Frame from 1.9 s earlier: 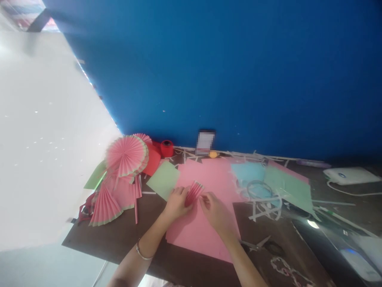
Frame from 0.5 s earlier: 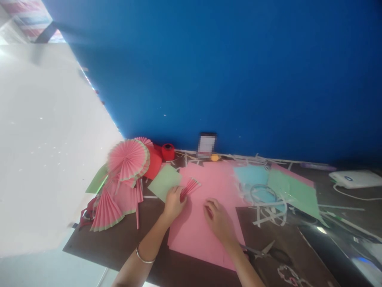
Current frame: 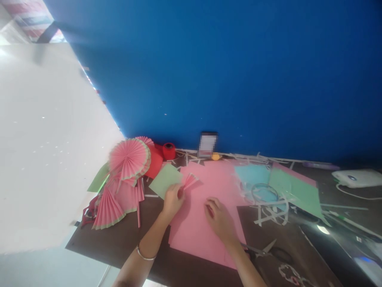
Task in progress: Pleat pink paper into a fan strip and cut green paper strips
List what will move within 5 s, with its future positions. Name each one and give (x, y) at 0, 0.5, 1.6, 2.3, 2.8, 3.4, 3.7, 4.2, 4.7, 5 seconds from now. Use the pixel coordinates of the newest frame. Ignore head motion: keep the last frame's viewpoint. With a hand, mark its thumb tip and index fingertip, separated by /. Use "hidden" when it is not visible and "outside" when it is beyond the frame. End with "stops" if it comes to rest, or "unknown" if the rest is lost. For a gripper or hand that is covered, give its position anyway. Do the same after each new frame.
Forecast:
pleated pink paper strip: (188, 183) (166, 175) (171, 175) (168, 181) stops
tape roll with tangled white strips: (268, 200) (268, 200) (268, 200) (268, 200) (268, 200) (268, 200) (268, 200) (268, 200) (267, 197) (255, 209)
left hand: (180, 191)/(184, 186) (159, 182)/(162, 176) (169, 186)/(173, 181) (174, 195)/(178, 189) (201, 209)/(197, 192) (179, 195)/(183, 184) (178, 193)/(180, 183) (191, 200)/(191, 189) stops
right hand: (207, 207)/(204, 205) (206, 207)/(203, 204) (245, 238)/(253, 223) (227, 232)/(221, 220) (261, 232)/(255, 226) (220, 231)/(221, 212) (220, 230)/(221, 212) (237, 219)/(234, 208) (266, 197)/(270, 187) (263, 206)/(257, 199)

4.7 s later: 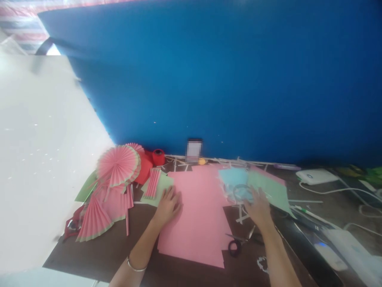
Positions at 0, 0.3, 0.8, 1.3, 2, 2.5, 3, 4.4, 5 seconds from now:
pleated pink paper strip: (153, 183) (153, 183) (153, 183) (153, 183) (153, 183) (153, 183) (163, 180) (154, 178) (154, 178)
small green paper sheet: (161, 187) (161, 187) (161, 187) (161, 187) (168, 189) (168, 189) (169, 191) (191, 197) (190, 196)
small light blue paper sheet: (233, 178) (233, 178) (233, 178) (235, 176) (203, 193) (202, 190) (205, 193) stops
tape roll with tangled white strips: (245, 196) (235, 207) (244, 216) stops
right hand: (245, 196)/(248, 187) (243, 205)/(238, 198) (226, 189)/(224, 184) (233, 182)/(232, 179) (204, 209)/(198, 208) (205, 207)/(196, 195) (167, 206)/(169, 193) (256, 199)/(251, 188) (258, 192)/(258, 193)

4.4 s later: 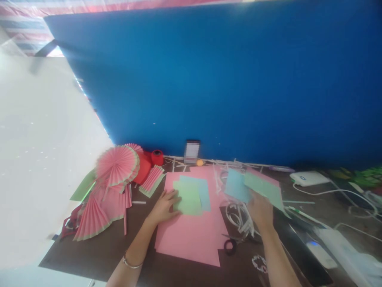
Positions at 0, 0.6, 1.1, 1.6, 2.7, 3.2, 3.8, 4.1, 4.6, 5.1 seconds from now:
small green paper sheet: (188, 197) (188, 197) (188, 197) (188, 197) (188, 196) (190, 198) (202, 201) (199, 203) (191, 205) (190, 205)
small light blue paper sheet: (203, 194) (203, 194) (203, 194) (203, 194) (179, 178) (178, 185) (177, 189) (172, 201) (170, 198) (167, 193)
left hand: (179, 213)/(181, 199) (179, 212)/(181, 199) (180, 212)/(181, 199) (179, 213)/(181, 199) (172, 205)/(181, 198) (174, 207)/(183, 203) (181, 206)/(185, 199) (176, 217)/(181, 212) (183, 209)/(184, 200) (182, 208)/(183, 200)
right hand: (251, 199)/(247, 189) (253, 192)/(253, 193) (251, 194)/(247, 190) (251, 188)/(253, 192) (207, 217)/(195, 210) (205, 217)/(196, 205) (208, 221)/(201, 213) (205, 222)/(198, 215) (198, 227)/(193, 214) (226, 240)/(223, 236)

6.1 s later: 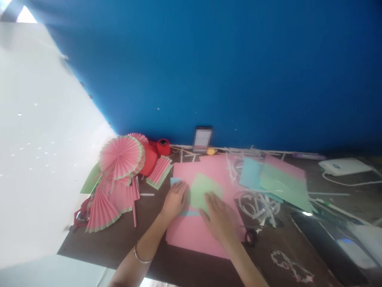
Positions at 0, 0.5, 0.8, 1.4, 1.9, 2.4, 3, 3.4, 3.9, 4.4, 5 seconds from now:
small green paper sheet: (206, 193) (203, 190) (202, 188) (203, 189) (203, 189) (208, 194) (210, 204) (203, 192) (198, 189) stops
left hand: (182, 194)/(188, 184) (184, 193)/(188, 184) (183, 195)/(189, 187) (190, 201)/(193, 199) (191, 201)/(192, 201) (188, 197)/(192, 196) (191, 203)/(199, 207) (190, 206)/(194, 205) (187, 200)/(188, 200) (184, 197)/(183, 199) (184, 195)/(182, 198)
right hand: (203, 208)/(205, 194) (203, 198)/(207, 189) (211, 197)/(207, 186) (219, 208)/(212, 206) (214, 205)/(210, 203) (224, 200)/(218, 193) (223, 207)/(219, 198) (217, 206)/(208, 199) (210, 204)/(207, 202) (212, 199)/(212, 201) (211, 198)/(212, 195)

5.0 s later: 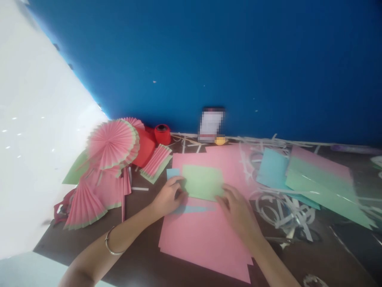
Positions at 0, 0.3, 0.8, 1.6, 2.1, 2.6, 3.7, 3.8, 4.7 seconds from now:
left hand: (184, 192)/(181, 196) (184, 192)/(182, 196) (184, 191)/(181, 196) (183, 191)/(182, 195) (183, 191)/(181, 195) (183, 196)/(191, 195) (182, 194)/(194, 195) (179, 194)/(193, 193) (186, 196)/(191, 198)
right hand: (218, 197)/(219, 193) (218, 194)/(220, 190) (219, 194)/(219, 191) (219, 195)/(219, 191) (218, 196)/(219, 192) (219, 195)/(218, 192) (218, 194)/(220, 193) (218, 194)/(220, 193) (199, 213)/(195, 197)

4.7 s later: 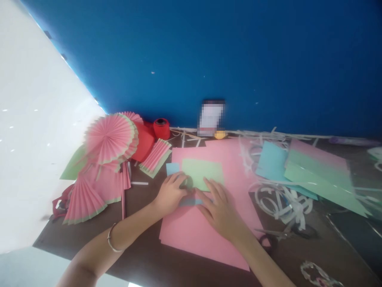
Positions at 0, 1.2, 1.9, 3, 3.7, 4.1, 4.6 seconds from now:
left hand: (186, 189)/(192, 191) (184, 189)/(190, 190) (179, 185)/(187, 179) (186, 190)/(188, 190) (185, 182)/(180, 186) (185, 182)/(179, 184) (187, 190)/(194, 188)
right hand: (200, 205)/(195, 190) (218, 201)/(214, 194) (226, 201)/(226, 199) (224, 198)/(217, 197) (219, 188)/(221, 187) (218, 187)/(224, 193) (207, 195)/(207, 184)

